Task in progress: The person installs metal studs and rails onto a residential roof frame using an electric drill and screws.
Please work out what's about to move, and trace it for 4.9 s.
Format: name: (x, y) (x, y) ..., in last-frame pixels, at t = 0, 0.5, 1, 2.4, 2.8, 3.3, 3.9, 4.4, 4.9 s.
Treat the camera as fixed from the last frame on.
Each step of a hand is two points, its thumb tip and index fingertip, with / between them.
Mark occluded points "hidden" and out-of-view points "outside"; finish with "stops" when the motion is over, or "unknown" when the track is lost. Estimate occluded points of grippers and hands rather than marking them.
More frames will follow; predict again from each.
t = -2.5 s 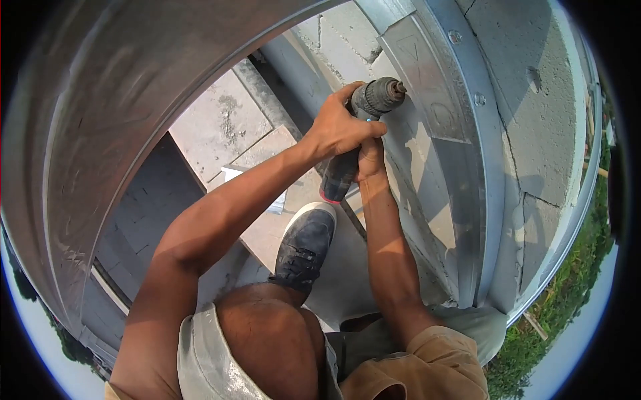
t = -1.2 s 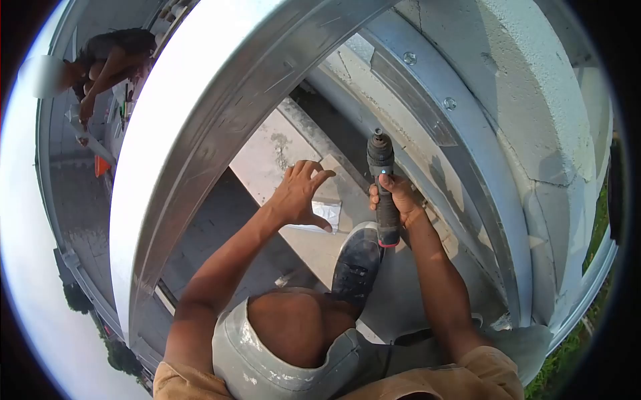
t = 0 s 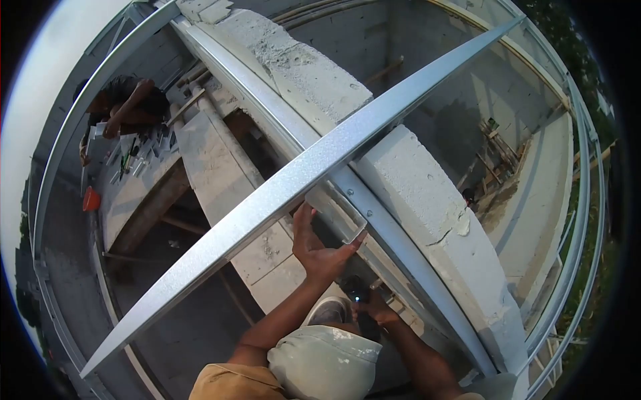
grey and red cordless drill: (361, 300) (383, 320) (420, 360) (458, 356) outside hidden hidden hidden hidden
short metal channel piece: (338, 212) (363, 214) (374, 207) (293, 291) stops
left hand: (358, 232)/(317, 200) (375, 244)/(318, 187) (380, 237)/(318, 182) (302, 302)/(280, 281) unknown
right hand: (352, 305)/(351, 296) (376, 337)/(378, 311) (408, 369)/(415, 349) (441, 387)/(430, 362) unknown

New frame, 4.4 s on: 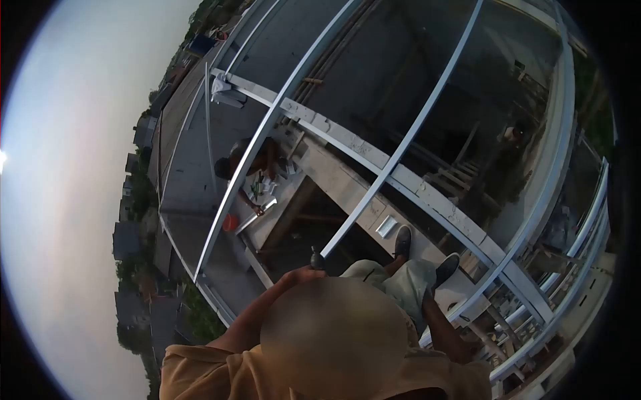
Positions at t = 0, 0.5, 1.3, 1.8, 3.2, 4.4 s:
grey and red cordless drill: (317, 263) (310, 277) (322, 296) (330, 285) (330, 301) (287, 277)
left hand: (328, 279)/(326, 277) (323, 288)/(325, 288) (322, 288)/(328, 288) (331, 277)/(337, 274) (325, 244)/(342, 256) (278, 245)/(292, 254)
right hand: (413, 279)/(413, 273) (415, 273)/(416, 268) (442, 276)/(442, 272) (460, 287)/(461, 282) (321, 276)/(314, 262) (285, 313)/(295, 264)

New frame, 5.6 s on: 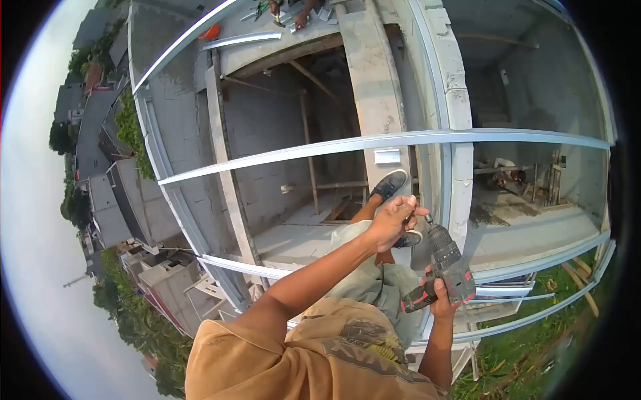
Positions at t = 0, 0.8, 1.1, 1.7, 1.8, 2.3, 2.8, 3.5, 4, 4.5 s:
grey and red cordless drill: (448, 268) (434, 265) (439, 269) (444, 231) (443, 227) (435, 215) (434, 204) (442, 212) (483, 243) (519, 269)
short metal channel piece: (387, 156) (387, 156) (387, 156) (387, 156) (387, 156) (387, 156) (387, 156) (398, 167) (378, 210) (401, 184)
handful of small screws: hidden (380, 214) (396, 219) hidden hidden hidden (419, 172) hidden hidden hidden
single silver screw: hidden hidden hidden (422, 202) (422, 200) (423, 188) (420, 181) (436, 199) (475, 209) (531, 217)
left hand: (411, 198)/(416, 206) (396, 215)/(398, 222) (413, 223)/(413, 227) (407, 172)/(407, 173) (408, 171)/(408, 173) (427, 182)/(431, 188) (420, 171)/(423, 171) (398, 174)/(401, 160) (394, 215)/(396, 200) (430, 187)/(429, 187)
right hand: (437, 281)/(437, 265) (427, 279)/(431, 256) (428, 280)/(444, 250) (440, 241)/(445, 221) (439, 237)/(443, 219) (433, 221)/(434, 208) (433, 209)/(427, 201) (443, 220)/(436, 211) (482, 256)/(477, 235) (515, 286)/(514, 256)

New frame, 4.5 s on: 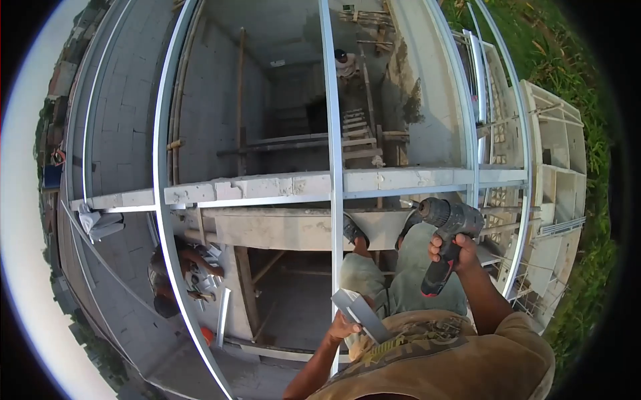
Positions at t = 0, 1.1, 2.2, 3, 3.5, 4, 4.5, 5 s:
grey and red cordless drill: (451, 224) (507, 208) (396, 366) (383, 248) (371, 229) stops
short metal channel piece: (361, 315) (277, 323) (187, 198) (265, 250) (290, 256) (286, 263) (284, 262) (290, 259)
left hand: (358, 330)/(363, 306) (258, 356)/(275, 300) (183, 190)/(188, 186) (273, 248)/(276, 244) (298, 248)/(299, 257) (293, 250)/(294, 261) (290, 248)/(293, 258) (297, 248)/(297, 258)
right hand: (464, 236)/(437, 229) (528, 224)/(501, 208) (387, 381)/(393, 359) (372, 253)/(393, 248) (367, 236)/(378, 227) (354, 235)/(353, 227) (331, 244)/(335, 235) (334, 239)/(335, 234)

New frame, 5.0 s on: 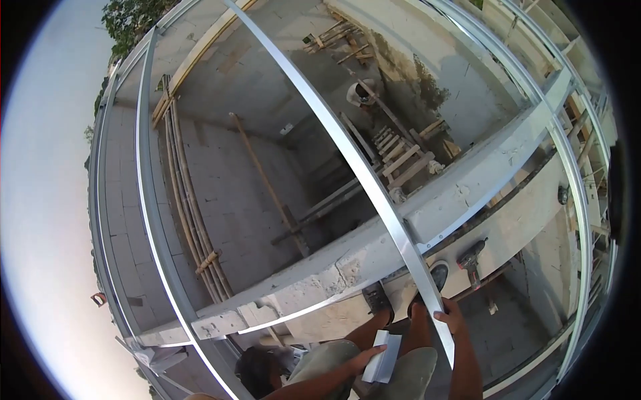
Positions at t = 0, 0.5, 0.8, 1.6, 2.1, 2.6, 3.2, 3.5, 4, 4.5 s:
short metal channel piece: (382, 357) (383, 345) (388, 339) (397, 344) (433, 281) (430, 251) (434, 255) (432, 253) (440, 258) (437, 256)
left hand: (385, 347)/(390, 355) (384, 345)/(386, 336) (388, 342)/(390, 329) (401, 367)/(401, 337) (401, 189)/(378, 194) (397, 204)/(395, 202) (401, 202)/(397, 198) (408, 193)/(393, 185) (449, 253)/(441, 242) (438, 257)/(427, 254)
right hand: (434, 316)/(433, 304) (434, 316)/(440, 300) (433, 317)/(439, 299) (379, 376)/(403, 342) (413, 294)/(428, 288) (422, 258)/(446, 246) (427, 258)/(448, 246) stops

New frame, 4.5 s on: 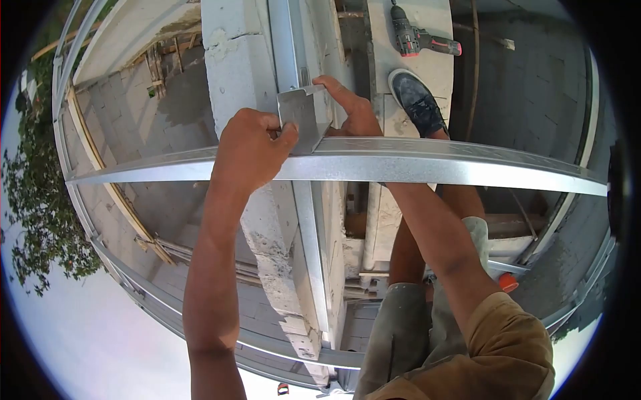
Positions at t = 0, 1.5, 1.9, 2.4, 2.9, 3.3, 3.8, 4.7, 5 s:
grey and red cordless drill: (411, 35) (411, 35) (411, 35) (411, 35) (452, 94) (393, 103) (386, 91) stops
single silver screw: hidden hidden hidden hidden (378, 73) (326, 99) (315, 97) stops
left hand: (292, 126)/(275, 146) (292, 131)/(282, 151) (288, 135)/(277, 155) (294, 136)/(277, 149) stops
right hand: (318, 132)/(317, 84) (455, 86)/(464, 59) (436, 47)/(416, 15) (424, 44)/(402, 23) (456, 125)/(442, 71) (397, 130)/(383, 84) (390, 114)/(369, 78) stops

